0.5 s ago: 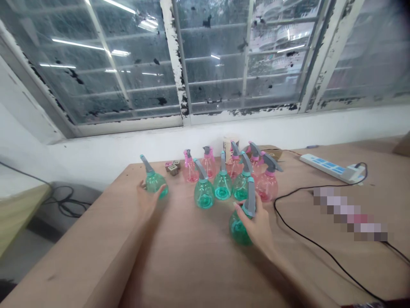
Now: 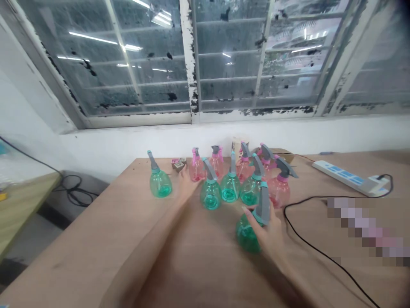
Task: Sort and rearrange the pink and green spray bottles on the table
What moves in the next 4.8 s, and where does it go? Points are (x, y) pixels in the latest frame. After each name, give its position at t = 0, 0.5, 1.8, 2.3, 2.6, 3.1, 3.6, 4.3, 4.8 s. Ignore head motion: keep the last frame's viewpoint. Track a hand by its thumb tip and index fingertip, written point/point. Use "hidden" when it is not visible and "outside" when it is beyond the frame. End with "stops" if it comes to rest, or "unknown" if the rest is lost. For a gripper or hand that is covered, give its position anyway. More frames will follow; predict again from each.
pink spray bottle: (197, 168) (183, 176) (184, 181) stops
pink spray bottle: (217, 163) (217, 163) (217, 163) (217, 163) (214, 166) (209, 169) (212, 173) stops
green spray bottle: (211, 190) (211, 190) (222, 183) (232, 181) stops
left hand: (204, 178)/(190, 164) (191, 186)/(178, 173) (213, 180)/(216, 177) (214, 174)/(205, 170) unknown
right hand: (247, 210)/(253, 199) (248, 210)/(255, 198) (247, 208)/(255, 194) (248, 208)/(256, 192) (247, 208)/(255, 192) (247, 208)/(257, 189) (246, 209)/(251, 189) (245, 204)/(247, 196) (247, 210)/(245, 191)

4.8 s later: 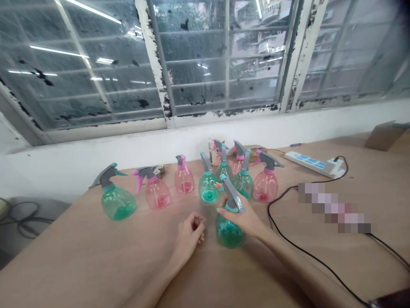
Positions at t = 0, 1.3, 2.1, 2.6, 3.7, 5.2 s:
left hand: (203, 222)/(203, 223) (208, 230)/(208, 234) (209, 231)/(209, 237) stops
right hand: (220, 210)/(217, 190) (220, 210)/(219, 196) (221, 208)/(221, 187) (223, 202)/(226, 200) (222, 206)/(221, 192) (223, 204)/(225, 188)

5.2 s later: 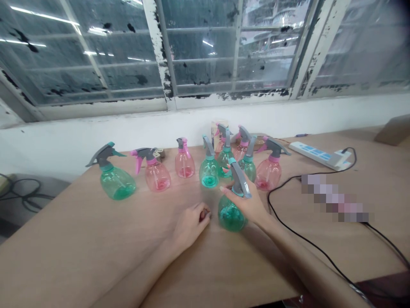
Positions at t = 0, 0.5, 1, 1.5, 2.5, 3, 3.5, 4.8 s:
green spray bottle: (233, 209) (234, 210) (232, 209) (232, 198) (235, 186) stops
pink spray bottle: (157, 173) (157, 173) (157, 173) (157, 173) (150, 179) outside (210, 246) (191, 205)
left hand: (208, 215)/(206, 220) (208, 214)/(206, 220) (208, 215)/(206, 220) (203, 209)/(204, 210) (169, 186)/(149, 177) unknown
right hand: (223, 189)/(226, 173) (225, 192)/(224, 181) (222, 190)/(223, 174) (220, 184)/(227, 169) (243, 228)/(246, 213) (187, 263)/(183, 200) (201, 206)/(200, 188) (188, 183)/(190, 180)

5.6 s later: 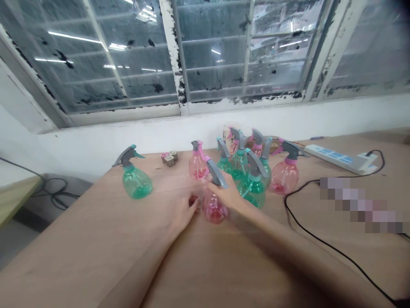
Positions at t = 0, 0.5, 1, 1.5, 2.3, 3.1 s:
right hand: (206, 182)/(208, 181) (207, 182)/(212, 183) (207, 182)/(206, 169) (207, 183)/(207, 178) (207, 182)/(204, 171) (207, 184)/(207, 183)

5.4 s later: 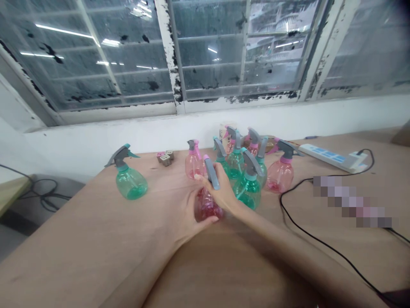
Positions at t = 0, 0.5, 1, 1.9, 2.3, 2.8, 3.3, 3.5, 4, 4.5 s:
pink spray bottle: (208, 199) (184, 181) (171, 172) stops
pink spray bottle: (194, 163) (194, 163) (191, 163) (192, 214) (208, 211) (210, 209) (221, 214) stops
left hand: (213, 215)/(204, 189) (195, 194)/(178, 178) (179, 183)/(162, 171) (197, 208)/(196, 189) (219, 223)/(203, 201) (218, 226)/(204, 199) (199, 205)/(200, 208) (196, 204)/(197, 205) stops
right hand: (198, 177)/(205, 170) (191, 197)/(202, 171) (188, 163)/(199, 150) (206, 179)/(202, 183) (215, 192)/(210, 176) (203, 195)/(209, 171) (210, 199)/(209, 199) (210, 197)/(210, 197) (212, 197)/(212, 193) (213, 196)/(215, 194)

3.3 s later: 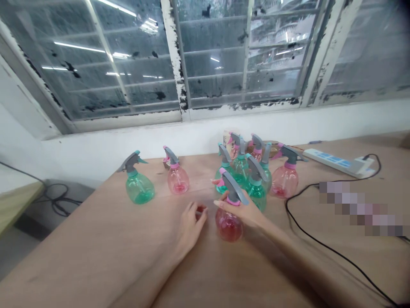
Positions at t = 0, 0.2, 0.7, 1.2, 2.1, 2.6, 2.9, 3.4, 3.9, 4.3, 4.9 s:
right hand: (217, 203)/(216, 203) (216, 202)/(216, 202) (218, 202)/(218, 197) (220, 200)/(221, 198) (215, 199)/(217, 189) (216, 197)/(217, 186) (216, 200)/(215, 191) (216, 200)/(219, 198) (218, 201)/(220, 197) (216, 203)/(213, 190) (218, 202)/(215, 189)

